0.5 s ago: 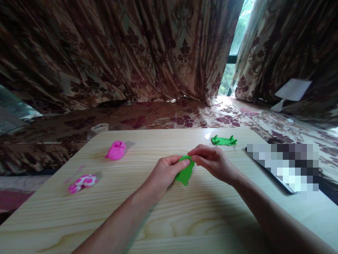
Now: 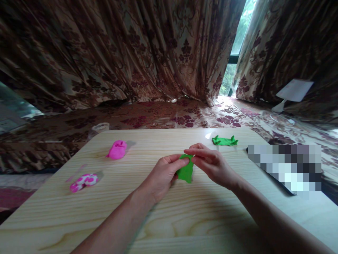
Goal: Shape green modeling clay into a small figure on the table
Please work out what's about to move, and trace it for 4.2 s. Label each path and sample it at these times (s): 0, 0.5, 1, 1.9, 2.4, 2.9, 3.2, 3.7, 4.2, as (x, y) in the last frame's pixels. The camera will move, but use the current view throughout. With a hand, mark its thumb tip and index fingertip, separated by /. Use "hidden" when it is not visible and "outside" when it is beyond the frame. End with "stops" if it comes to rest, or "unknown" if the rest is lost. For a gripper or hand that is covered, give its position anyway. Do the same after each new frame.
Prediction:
flat green clay piece: (185, 169) (183, 168) (183, 168) (184, 169) (181, 161) (184, 154) (186, 158) (188, 158) (190, 156)
left hand: (190, 159)/(193, 158) (188, 157)/(191, 157) (188, 157)/(191, 158) (188, 157)/(189, 158) (178, 150)/(178, 149) (183, 155)/(182, 152) (184, 154)/(186, 154) (185, 154)/(188, 154) (181, 151)/(186, 154)
right hand: (195, 158)/(185, 153) (196, 158)/(184, 152) (198, 162)/(183, 150) (192, 157)/(191, 161) (191, 159)/(187, 166) (196, 154)/(192, 147) (193, 157)/(191, 159) (193, 155)/(190, 158) (195, 152)/(191, 154)

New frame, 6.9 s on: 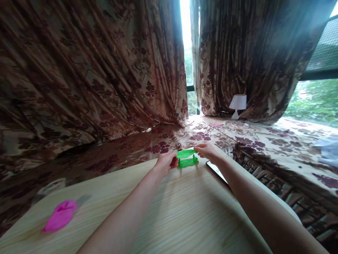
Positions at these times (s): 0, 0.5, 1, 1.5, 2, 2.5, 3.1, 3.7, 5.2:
flat green clay piece: (186, 153) (188, 157) (188, 159) (188, 159) (189, 159) (189, 159) (188, 160) (187, 158) (179, 159)
left hand: (179, 155)/(177, 155) (180, 158)/(178, 158) (181, 160)/(179, 159) (181, 157)/(180, 156) (194, 155)/(194, 155) (194, 154)/(194, 155) (194, 154)/(194, 155) (187, 150)/(185, 153) (181, 164)/(180, 168)
right hand: (195, 148)/(194, 150) (197, 153)/(195, 153) (198, 154)/(196, 154) (197, 154)/(195, 152) (197, 153)/(195, 152) (198, 150)/(196, 152) (197, 156)/(197, 157) (198, 153)/(197, 154) (183, 162)/(183, 164)

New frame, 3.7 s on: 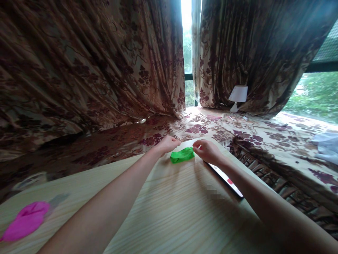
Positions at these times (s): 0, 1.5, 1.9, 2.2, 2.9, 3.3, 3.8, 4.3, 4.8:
flat green clay piece: (182, 153) (173, 155) (176, 156) (179, 158) (180, 153) (138, 191) (96, 242) (101, 234) (103, 234)
green clay piece with prongs: (183, 159) (183, 159) (183, 159) (183, 159) (183, 158) (147, 195) (117, 239) stops
left hand: (182, 144)/(179, 148) (175, 159)/(174, 164) (171, 157)/(171, 163) (175, 157)/(174, 162) (178, 161)/(174, 143) (126, 207)/(129, 170) (66, 251)/(82, 228) (79, 244)/(85, 239) (81, 243)/(93, 226)
right hand: (194, 148)/(193, 148) (177, 158)/(177, 160) (175, 151)/(174, 152) (175, 153)/(174, 153) (190, 155)/(185, 149) (153, 190)/(148, 180) (119, 213)/(124, 213) (123, 215)/(123, 216) (129, 216)/(126, 218)

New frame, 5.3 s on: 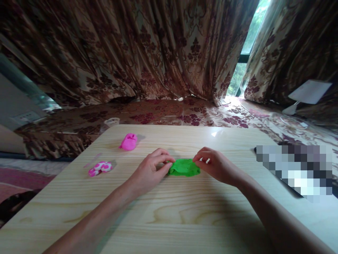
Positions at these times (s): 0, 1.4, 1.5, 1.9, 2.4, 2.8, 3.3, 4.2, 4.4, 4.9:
flat green clay piece: (184, 166) (182, 167) (182, 169) (185, 171) (184, 173) (185, 171) (217, 149) (246, 135) (246, 136) (224, 133)
green clay piece with prongs: (184, 174) (183, 173) (183, 175) (185, 176) (185, 180) (185, 180) (219, 158) (251, 142) (250, 143) hidden
left hand: (170, 164)/(177, 164) (171, 179)/(177, 160) (170, 181)/(176, 156) (172, 181)/(175, 157) (167, 185)/(171, 165) (167, 178)/(173, 162) (204, 156)/(202, 146) (235, 139)/(237, 138) (233, 139)/(235, 138) (226, 129)/(228, 135)
right hand: (199, 162)/(194, 165) (199, 167)/(194, 161) (202, 165)/(196, 157) (203, 178)/(204, 156) (199, 181)/(201, 167) (199, 176)/(200, 168) (232, 148)/(227, 143) (255, 128)/(251, 125) (253, 139)/(249, 133) (231, 129)/(226, 131)

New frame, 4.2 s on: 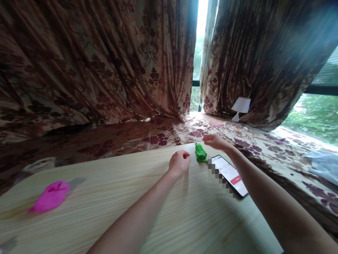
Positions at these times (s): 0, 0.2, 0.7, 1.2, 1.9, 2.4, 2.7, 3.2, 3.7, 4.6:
flat green clay piece: (200, 151) (200, 152) (172, 158) (137, 189) (138, 193) (139, 194) (141, 194) (135, 195) (132, 188) (119, 200)
left hand: (188, 159)/(190, 157) (186, 159)/(188, 158) (165, 158)/(172, 162) (133, 198)/(143, 190) (134, 202)/(143, 192) (135, 205)/(144, 198) (134, 203)/(143, 193) (123, 206)/(133, 195) (128, 187)/(135, 180) (106, 174)/(130, 168)
right hand: (205, 143)/(202, 141) (204, 155)/(201, 149) (174, 155)/(172, 157) (137, 194)/(133, 189) (145, 187)/(142, 188) (143, 198)/(139, 193) (151, 188)/(148, 188) (136, 193)/(131, 187) (139, 191)/(129, 188) (113, 215)/(105, 189)

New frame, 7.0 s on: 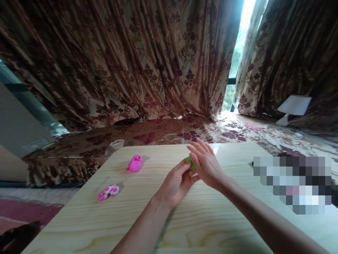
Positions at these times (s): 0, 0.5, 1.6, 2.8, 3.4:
flat green clay piece: (190, 163) (198, 164) (182, 173) hidden hidden
left hand: (190, 159)/(195, 154) (197, 154)/(205, 161) (184, 147)/(193, 141) (174, 156)/(186, 147) (172, 154)/(188, 147)
right hand: (189, 153)/(184, 145) (198, 167)/(195, 161) (185, 176)/(181, 154) (173, 175)/(169, 154) (170, 193)/(161, 167)

